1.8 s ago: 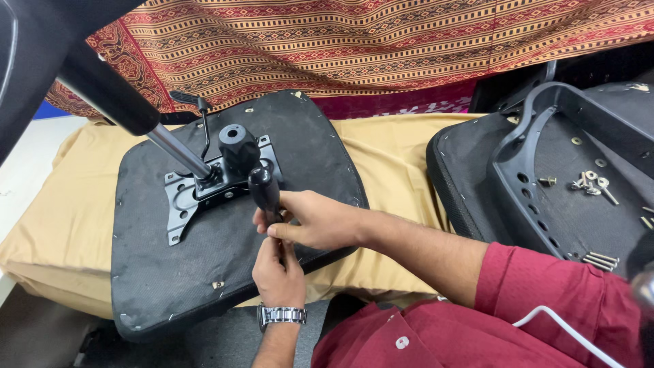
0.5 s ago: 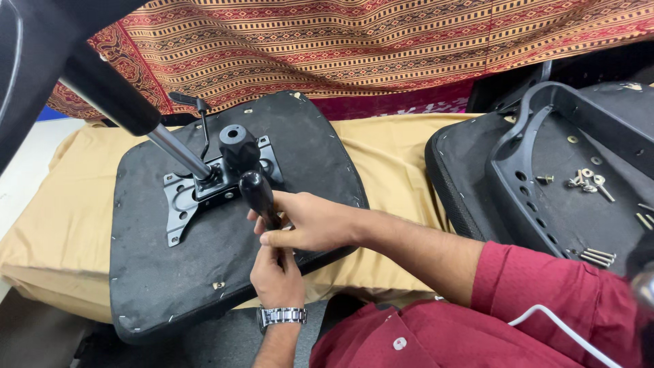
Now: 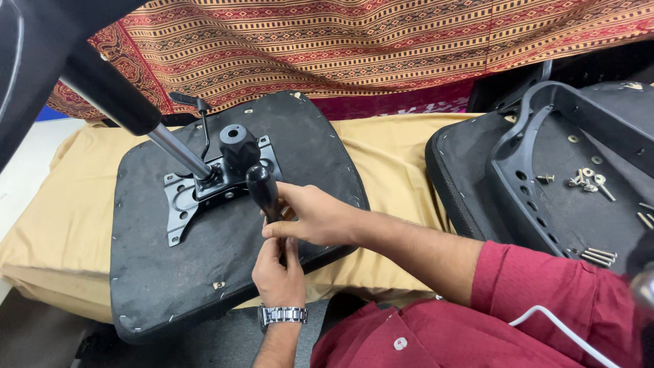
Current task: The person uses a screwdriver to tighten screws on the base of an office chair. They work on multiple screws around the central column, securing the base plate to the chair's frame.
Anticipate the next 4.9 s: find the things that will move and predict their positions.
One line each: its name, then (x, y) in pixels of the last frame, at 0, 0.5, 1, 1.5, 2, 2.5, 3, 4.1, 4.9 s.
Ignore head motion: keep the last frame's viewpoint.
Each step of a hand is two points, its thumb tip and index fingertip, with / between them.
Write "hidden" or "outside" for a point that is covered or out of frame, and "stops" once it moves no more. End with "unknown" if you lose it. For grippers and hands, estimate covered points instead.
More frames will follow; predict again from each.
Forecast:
right hand: (269, 233)/(269, 212) (269, 236)/(255, 218) (270, 231)/(275, 211) (263, 238)/(251, 222) (269, 233)/(274, 216) (270, 231)/(260, 212) (268, 233)/(267, 212) (271, 235)/(271, 212) (271, 236)/(261, 214)

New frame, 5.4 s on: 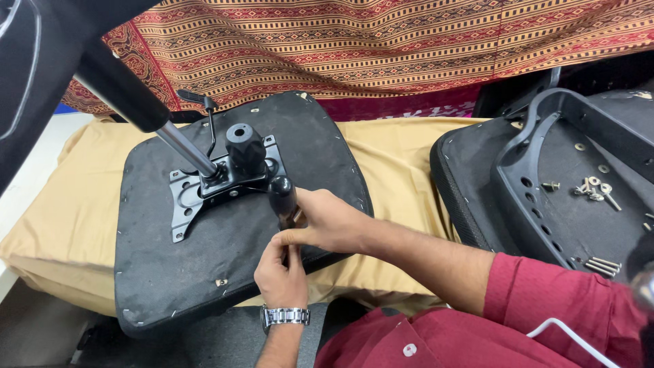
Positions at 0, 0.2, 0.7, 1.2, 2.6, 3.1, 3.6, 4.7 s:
right hand: (285, 239)/(291, 214) (277, 241)/(263, 224) (279, 243)/(279, 216) (275, 235)/(270, 222) (280, 231)/(289, 211) (276, 234)/(264, 218) (279, 236)/(289, 209) (272, 237)/(260, 220)

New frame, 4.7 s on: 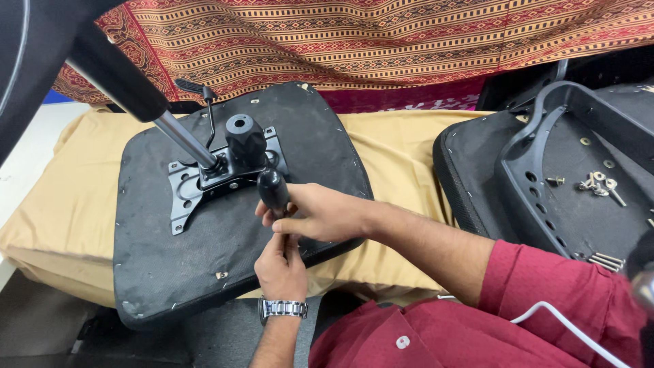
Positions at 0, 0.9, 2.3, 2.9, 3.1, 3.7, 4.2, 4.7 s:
right hand: (274, 231)/(262, 215) (278, 234)/(279, 206) (275, 236)/(282, 212) (275, 233)/(266, 214) (274, 241)/(274, 212) (272, 236)/(270, 215) (276, 232)/(271, 223) (280, 233)/(269, 222)

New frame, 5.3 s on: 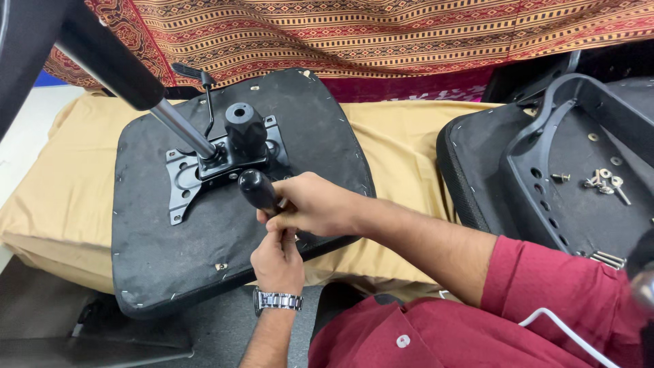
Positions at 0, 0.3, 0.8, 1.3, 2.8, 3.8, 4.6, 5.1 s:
black-handled screwdriver: (270, 206) (274, 199) (273, 198) (273, 199) (279, 193) (279, 196) (271, 200) (270, 202)
right hand: (270, 229)/(268, 217) (267, 228)/(272, 205) (274, 225)/(268, 198) (269, 223)/(266, 195) (274, 222)/(281, 195) (270, 223)/(279, 204) (266, 222)/(255, 205) (273, 221)/(264, 206)

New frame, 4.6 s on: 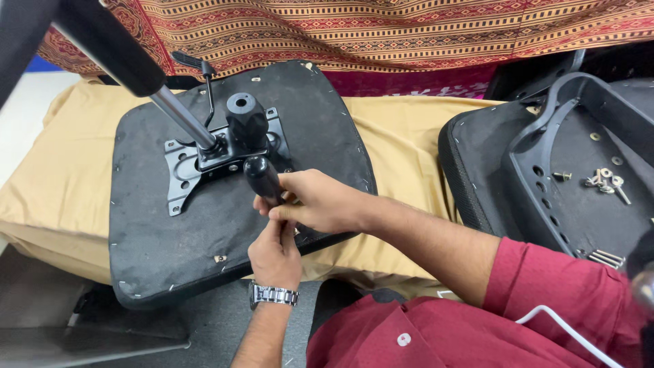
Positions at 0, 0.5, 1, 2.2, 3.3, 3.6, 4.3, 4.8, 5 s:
black-handled screwdriver: (272, 196) (271, 198) (276, 193) (276, 194) (280, 186) (297, 195) (464, 191) (638, 238) outside
left hand: (291, 221)/(289, 216) (292, 222)/(292, 224) (297, 220)/(295, 221) (290, 222)/(296, 218) (294, 226)/(290, 219) (293, 230)/(288, 218) (442, 260)/(437, 245) (596, 298)/(589, 293) (615, 284)/(613, 275)
right hand: (267, 218)/(256, 200) (274, 217)/(265, 202) (274, 213)/(265, 199) (283, 213)/(272, 208) (273, 219)/(292, 195) (284, 217)/(290, 201) (441, 195)/(446, 196) (610, 233)/(606, 245) (643, 261)/(649, 255)

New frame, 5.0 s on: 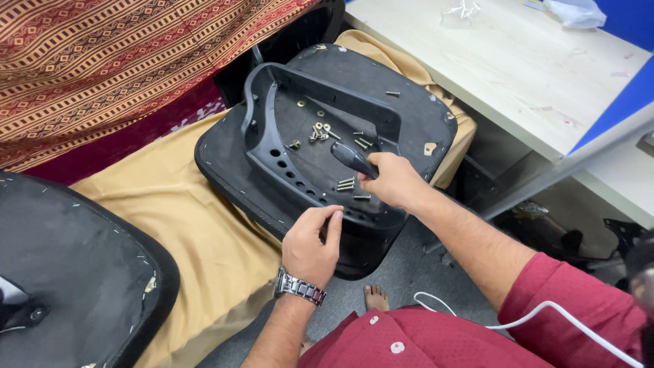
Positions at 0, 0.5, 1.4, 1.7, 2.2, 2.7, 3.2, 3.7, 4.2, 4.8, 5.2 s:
black-handled screwdriver: (368, 171) (359, 189) (271, 243) (205, 298) (116, 358) outside outside outside outside outside outside
silver screw: (362, 197) (328, 215) (252, 255) (193, 317) outside outside outside outside outside hidden hidden
left hand: (338, 214)/(338, 208) (334, 207)/(335, 202) (259, 269)/(245, 260) (197, 325)/(189, 309) outside outside outside outside outside outside outside
right hand: (361, 184)/(364, 178) (362, 201)/(363, 189) (256, 263)/(258, 259) (187, 327)/(195, 320) outside outside outside outside outside outside outside

